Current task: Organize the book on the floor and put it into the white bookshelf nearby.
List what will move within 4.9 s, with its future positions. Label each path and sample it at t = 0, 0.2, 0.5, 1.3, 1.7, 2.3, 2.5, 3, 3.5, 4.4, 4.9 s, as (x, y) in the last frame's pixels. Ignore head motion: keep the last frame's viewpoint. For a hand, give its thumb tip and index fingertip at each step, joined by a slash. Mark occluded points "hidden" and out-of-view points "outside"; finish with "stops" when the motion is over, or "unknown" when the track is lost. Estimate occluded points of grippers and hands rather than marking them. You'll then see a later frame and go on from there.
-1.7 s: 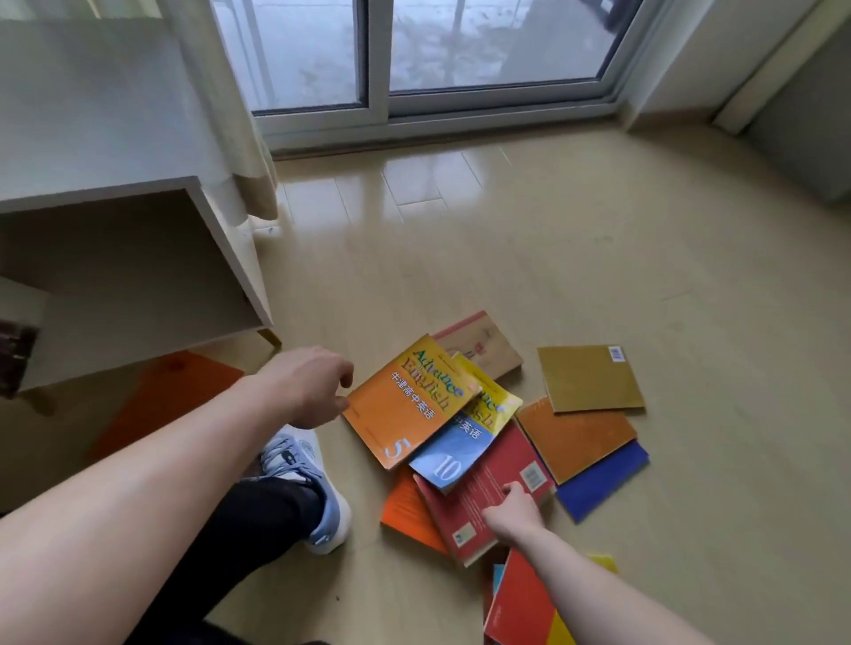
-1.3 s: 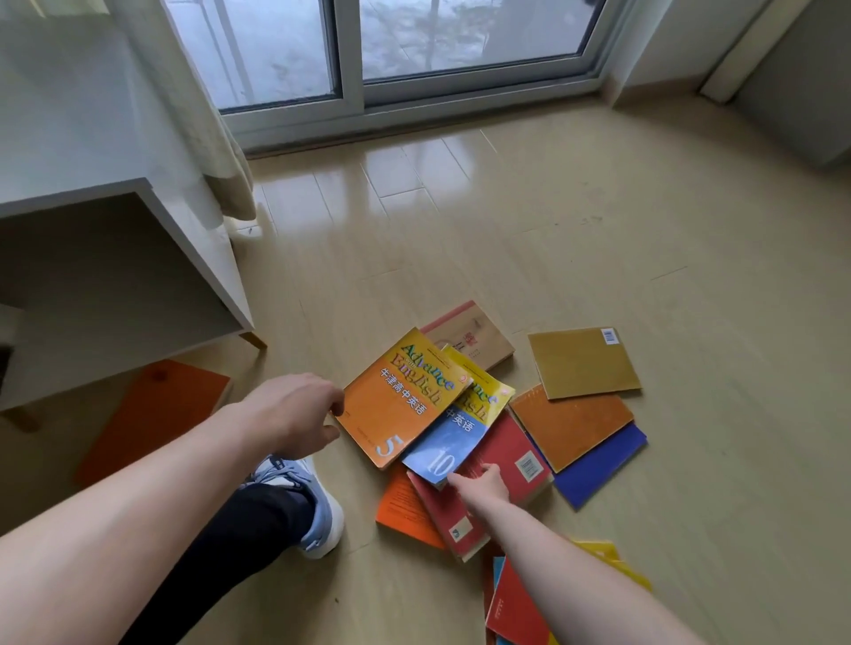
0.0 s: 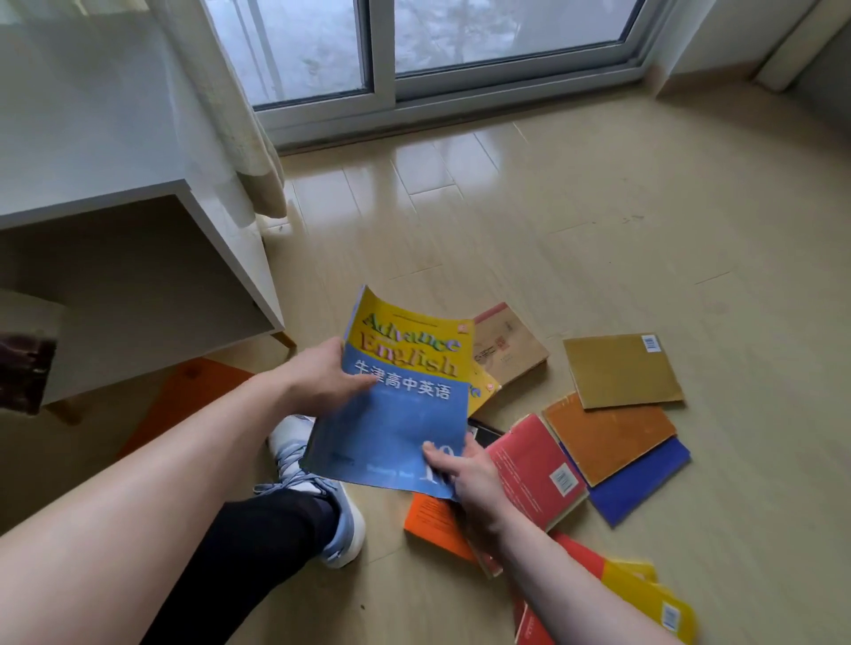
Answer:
blue and yellow English textbook 10: (399, 396) (335, 386) (299, 401) (263, 391) outside outside outside outside outside (33, 349) (36, 315)
orange and yellow English textbook 5: (481, 386) (481, 386) (419, 393) (369, 362) (211, 332) outside outside outside outside outside outside
left hand: (381, 373)/(362, 363) (324, 358)/(315, 345) (286, 370)/(280, 364) (219, 364)/(219, 364) outside outside outside outside outside outside outside
right hand: (421, 450)/(421, 426) (402, 429)/(418, 434) (403, 420)/(456, 432) (408, 353)/(411, 339) (313, 301)/(287, 294) outside outside (70, 353)/(76, 370) outside outside outside

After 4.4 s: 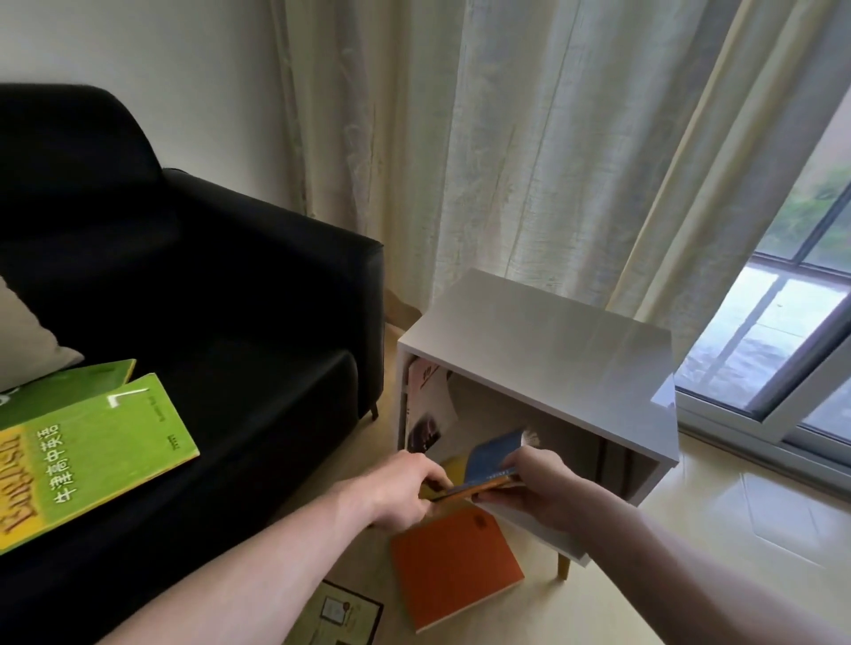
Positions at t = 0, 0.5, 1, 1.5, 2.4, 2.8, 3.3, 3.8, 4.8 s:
blue and yellow English textbook 10: (481, 461) (463, 426) (414, 412) (407, 405) (416, 398) (414, 403) (413, 403) (413, 401) (404, 394)
orange and yellow English textbook 5: (473, 488) (451, 449) (418, 394) (417, 383) (421, 385) (417, 390) stops
left hand: (441, 501)/(456, 477) (362, 463)/(373, 442) (359, 441)/(370, 423) (372, 435)/(381, 417) (369, 436)/(377, 416) (370, 436)/(378, 416) (366, 437)/(375, 418) (360, 440)/(369, 421) (165, 478)/(138, 425)
right hand: (506, 472)/(502, 473) (484, 422)/(484, 426) (422, 399)/(425, 414) (419, 391)/(420, 392) (425, 386)/(422, 387) (422, 395)/(423, 393) (414, 409)/(431, 391) (418, 410)/(426, 390) (332, 502)/(337, 466)

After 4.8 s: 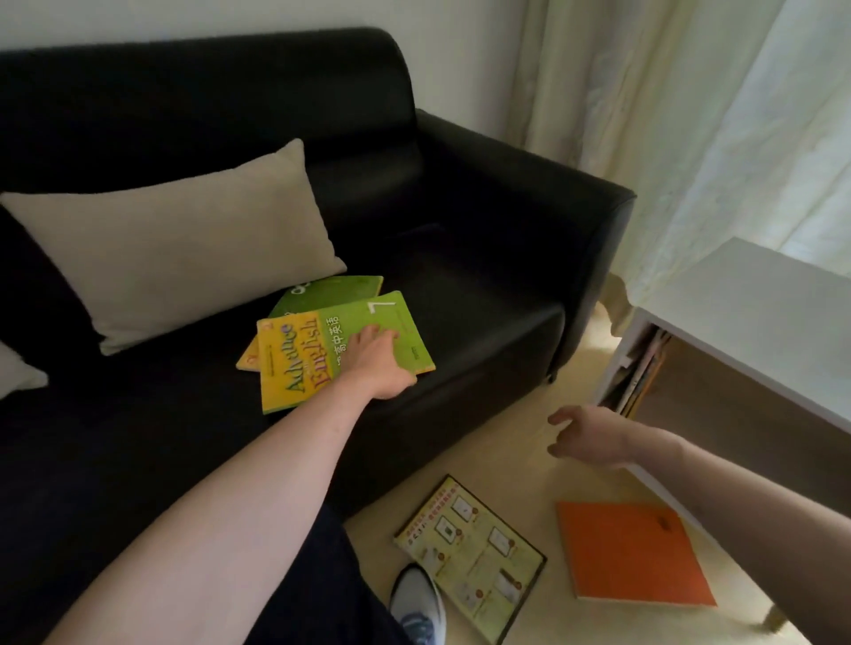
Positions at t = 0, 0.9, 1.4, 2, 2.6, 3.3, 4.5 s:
light green and yellow English textbook 7: (339, 348) (510, 363) (526, 382) (548, 399) (551, 391) (632, 438) (709, 419)
dark green and yellow English textbook 8: (316, 301) (316, 301) (313, 325) (320, 325) (354, 331) stops
left hand: (413, 381)/(394, 332) (526, 374)/(546, 361) (374, 389)/(341, 338) (329, 379)/(345, 347) (445, 343)/(449, 367) (595, 389)/(595, 399) (476, 372)/(473, 376)
right hand: (550, 451)/(551, 418) (581, 351)/(557, 374) (593, 399)/(587, 387) (624, 415)/(613, 409) (634, 419)/(616, 411) (625, 525)/(622, 426) (711, 436)/(710, 433)

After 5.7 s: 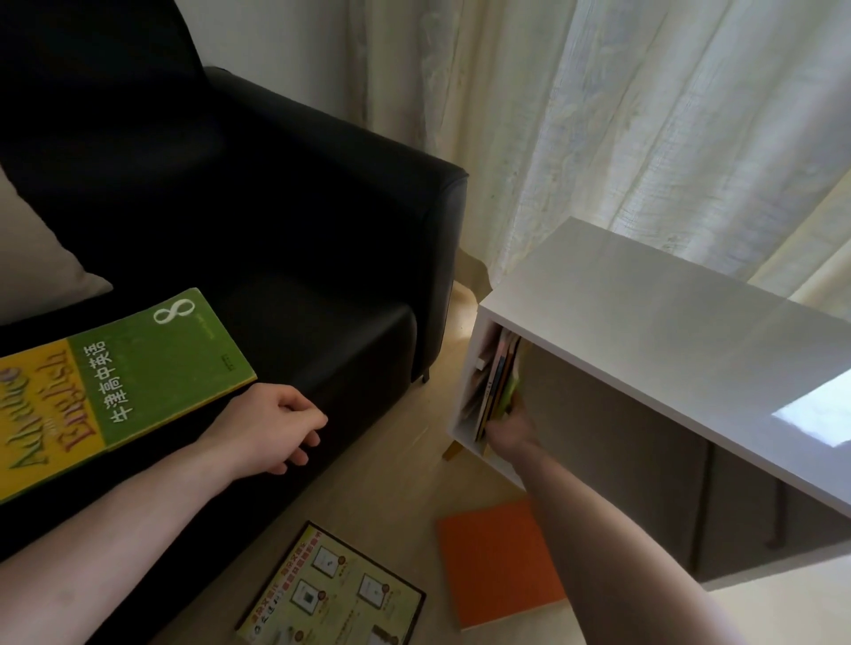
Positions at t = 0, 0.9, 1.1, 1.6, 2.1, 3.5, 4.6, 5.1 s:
light green and yellow English textbook 7: (508, 388) (509, 395) (507, 404) (515, 406) (540, 405) (513, 394) (506, 390) (506, 390)
dark green and yellow English textbook 8: (104, 386) (104, 386) (106, 387) (93, 382) (91, 367) (201, 366) (579, 474) (541, 431)
left hand: (324, 409)/(325, 412) (245, 420)/(241, 419) (225, 428)/(204, 402) (201, 401)/(149, 393) (147, 384)/(116, 385) (147, 364)/(175, 338) (409, 521)/(430, 490) (376, 485)/(396, 450)
right hand: (485, 418)/(501, 389) (507, 445)/(507, 412) (510, 492)/(515, 417) (494, 475)/(516, 397) (542, 425)/(555, 423) (491, 486)/(485, 461) (612, 451)/(599, 468) (564, 414)/(560, 423)

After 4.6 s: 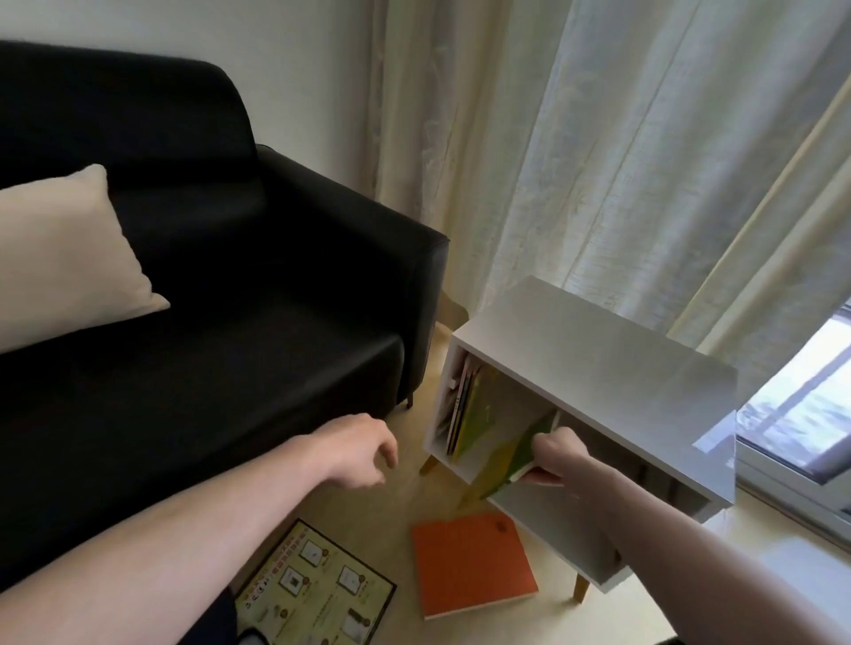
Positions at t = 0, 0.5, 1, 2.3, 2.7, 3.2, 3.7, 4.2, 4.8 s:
dark green and yellow English textbook 8: (516, 459) (494, 431) (472, 411) (508, 414) (515, 422) (500, 405) (482, 417) stops
left hand: (390, 474)/(406, 457) (367, 455)/(383, 434) (371, 448)/(384, 429) (410, 439)/(420, 421) (388, 432)/(395, 417) (395, 430)/(403, 415) (390, 434)/(398, 419) (401, 433)/(409, 420) (400, 433)/(409, 420)
right hand: (541, 444)/(531, 457) (512, 421)/(508, 427) (478, 408)/(477, 407) (488, 443)/(494, 448) (492, 452)/(500, 453) (488, 445)/(491, 447) (457, 451)/(464, 455) (467, 457)/(463, 448) (459, 455)/(465, 451)

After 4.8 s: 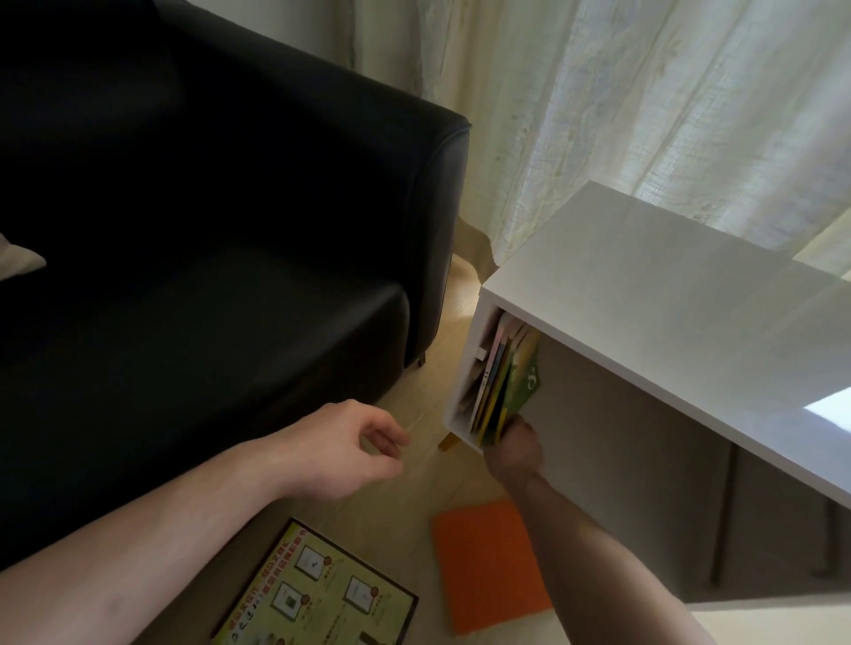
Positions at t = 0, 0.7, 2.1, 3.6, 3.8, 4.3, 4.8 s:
dark green and yellow English textbook 8: (520, 384) (523, 386) hidden (485, 468) (485, 468) hidden hidden
left hand: (406, 460)/(420, 431) (386, 461)/(397, 430) outside outside/(200, 622) outside outside outside
right hand: (490, 439)/(497, 432) (482, 464)/(519, 425) outside/(87, 530) (214, 638)/(245, 520) outside outside outside

